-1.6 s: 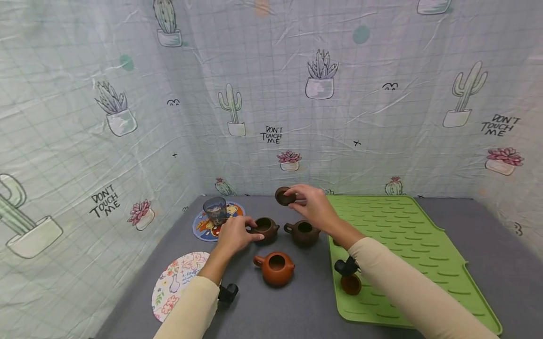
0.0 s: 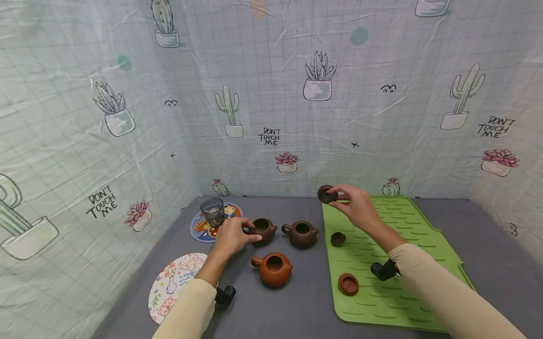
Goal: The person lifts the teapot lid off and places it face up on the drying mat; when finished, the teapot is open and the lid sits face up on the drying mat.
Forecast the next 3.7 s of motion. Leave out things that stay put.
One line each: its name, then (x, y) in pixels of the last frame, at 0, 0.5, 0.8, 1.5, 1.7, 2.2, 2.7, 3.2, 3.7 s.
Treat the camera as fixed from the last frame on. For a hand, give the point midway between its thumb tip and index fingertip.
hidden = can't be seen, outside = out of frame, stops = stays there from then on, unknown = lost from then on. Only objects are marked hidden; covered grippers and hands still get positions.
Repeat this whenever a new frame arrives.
dark brown round teapot lid: (327, 194) (333, 196) (337, 198) (337, 208) (338, 211) (336, 215) stops
right hand: (328, 200) (335, 202) (337, 203) (340, 212) (340, 214) (339, 219) stops

